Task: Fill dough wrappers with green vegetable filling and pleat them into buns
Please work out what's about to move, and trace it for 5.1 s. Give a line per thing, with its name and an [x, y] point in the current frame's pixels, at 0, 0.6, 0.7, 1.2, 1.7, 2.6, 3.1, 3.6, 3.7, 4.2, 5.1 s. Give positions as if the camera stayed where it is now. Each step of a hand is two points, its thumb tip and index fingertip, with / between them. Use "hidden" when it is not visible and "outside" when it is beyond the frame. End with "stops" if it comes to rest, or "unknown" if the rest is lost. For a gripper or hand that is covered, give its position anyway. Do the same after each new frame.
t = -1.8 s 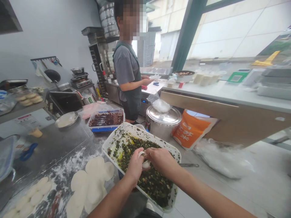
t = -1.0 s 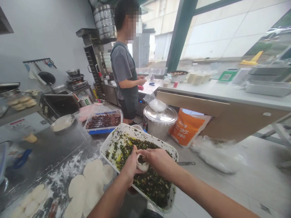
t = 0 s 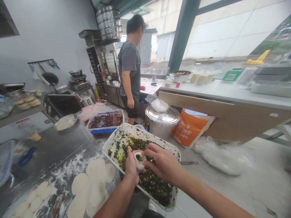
white dough wrapper / vegetable bun: [139, 160] [139, 161] [139, 162] [142, 164] [141, 164] [141, 164] [139, 161] [137, 164] [137, 165] [138, 164] [140, 167]
left hand: [131, 147]/[142, 151] [129, 148]/[140, 153] [130, 149]/[141, 153] [134, 149]/[144, 155] [133, 150]/[144, 156] [132, 150]/[145, 158] [130, 151]/[141, 154] [127, 152]/[138, 157] [127, 152]/[139, 157] [126, 151]/[140, 155] [130, 151]/[142, 160]
right hand: [146, 159]/[143, 157] [155, 158]/[146, 154] [149, 158]/[143, 154] [147, 160]/[145, 158] [146, 159]/[146, 162] [146, 160]/[147, 163] [145, 156]/[143, 155] [144, 159]/[145, 165] [144, 160]/[145, 166] [144, 156]/[142, 159] [148, 159]/[146, 161]

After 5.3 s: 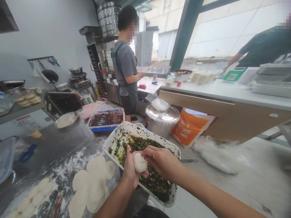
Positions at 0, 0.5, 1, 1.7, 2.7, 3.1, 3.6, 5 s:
white dough wrapper / vegetable bun: [140, 163] [142, 164] [144, 165] [142, 162] [132, 173] [125, 184] [112, 189] [115, 192]
white dough wrapper / vegetable bun: [80, 180] [80, 180] [80, 180] [80, 180] [80, 180] [80, 180] [80, 180] [80, 186]
left hand: [130, 147]/[144, 155] [135, 147]/[147, 159] [135, 148]/[149, 159] [132, 148]/[148, 155] [116, 165]/[134, 171] [104, 176]/[124, 185] unknown
right hand: [149, 157]/[145, 158] [151, 159]/[150, 162] [151, 160]/[152, 163] [150, 156]/[150, 159] [134, 172]/[136, 176] [121, 189]/[123, 192] [104, 192]/[105, 195] [101, 214]/[95, 211]

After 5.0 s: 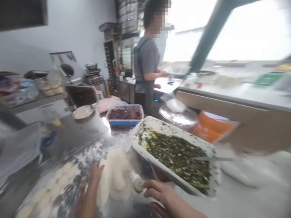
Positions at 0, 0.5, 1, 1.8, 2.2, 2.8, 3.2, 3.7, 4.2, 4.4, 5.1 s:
white dough wrapper / vegetable bun: [104, 176] [109, 171] [116, 166] [146, 157] [162, 155] [168, 154] [160, 154] [155, 153] [160, 155] [169, 154] [164, 151]
flat metal filling spatula: [211, 159] [213, 163] [197, 152] [186, 160] [193, 148] [187, 154] [183, 153] [182, 163] [191, 150] [186, 148] [189, 160]
right hand: [156, 201]/[147, 198] [227, 162]/[223, 165] [213, 149]/[208, 150] [193, 157]/[189, 161] [203, 147]/[198, 149] [225, 165]/[198, 153] [212, 156]/[192, 152] [189, 161]/[186, 164] [199, 148]/[194, 151] [203, 151]/[190, 148] [212, 163]/[199, 158]

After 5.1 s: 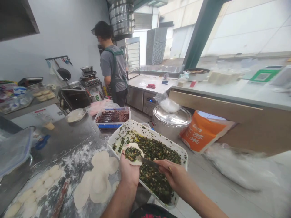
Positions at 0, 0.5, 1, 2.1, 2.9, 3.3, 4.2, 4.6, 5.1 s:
white dough wrapper / vegetable bun: [133, 154] [140, 159] [135, 155] [135, 154] [137, 156] [139, 159] [150, 168] [149, 162] [149, 167]
flat metal filling spatula: [151, 163] [147, 164] [154, 151] [146, 152] [143, 162] [180, 157] hidden hidden hidden
left hand: [126, 148]/[128, 143] [132, 150]/[135, 146] [127, 149]/[128, 143] [127, 147]/[130, 141] [129, 147]/[133, 144] [133, 148]/[136, 145] [151, 162]/[151, 156] [147, 156]/[149, 153] [150, 159]/[152, 155]
right hand: [163, 166]/[155, 162] [157, 167]/[156, 170] [166, 161]/[163, 160] [160, 165]/[150, 159] [156, 165]/[150, 166] [183, 159]/[181, 165] [149, 155]/[147, 152] [151, 151]/[151, 152] [149, 156]/[148, 155]

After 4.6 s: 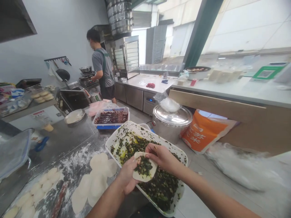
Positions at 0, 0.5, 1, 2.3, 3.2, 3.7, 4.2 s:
white dough wrapper / vegetable bun: [145, 167] [145, 171] [145, 168] [145, 164] [145, 161] [145, 159] [143, 156]
left hand: [143, 160]/[146, 156] [146, 163]/[148, 159] [145, 159]/[147, 153] [146, 168]/[149, 158] [147, 158]/[148, 152] [145, 157]/[147, 150] [144, 157]/[140, 144]

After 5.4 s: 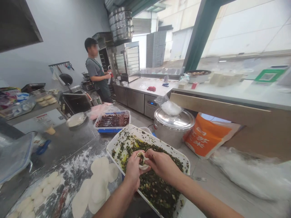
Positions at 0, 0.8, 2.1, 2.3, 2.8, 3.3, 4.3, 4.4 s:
white dough wrapper / vegetable bun: [142, 160] [145, 165] [144, 167] [143, 168] [143, 167] [142, 167] [140, 164] [140, 165]
left hand: [141, 157]/[144, 152] [147, 165]/[147, 154] [133, 151]/[148, 158] [133, 151]/[148, 159] [131, 151]/[146, 158] [130, 152]/[143, 157] stops
right hand: [149, 160]/[148, 159] [149, 162]/[143, 158] [147, 160]/[150, 163] [148, 161]/[148, 163] [148, 159]/[151, 165] [147, 159]/[150, 164] [145, 157]/[147, 163] [145, 159]/[146, 164]

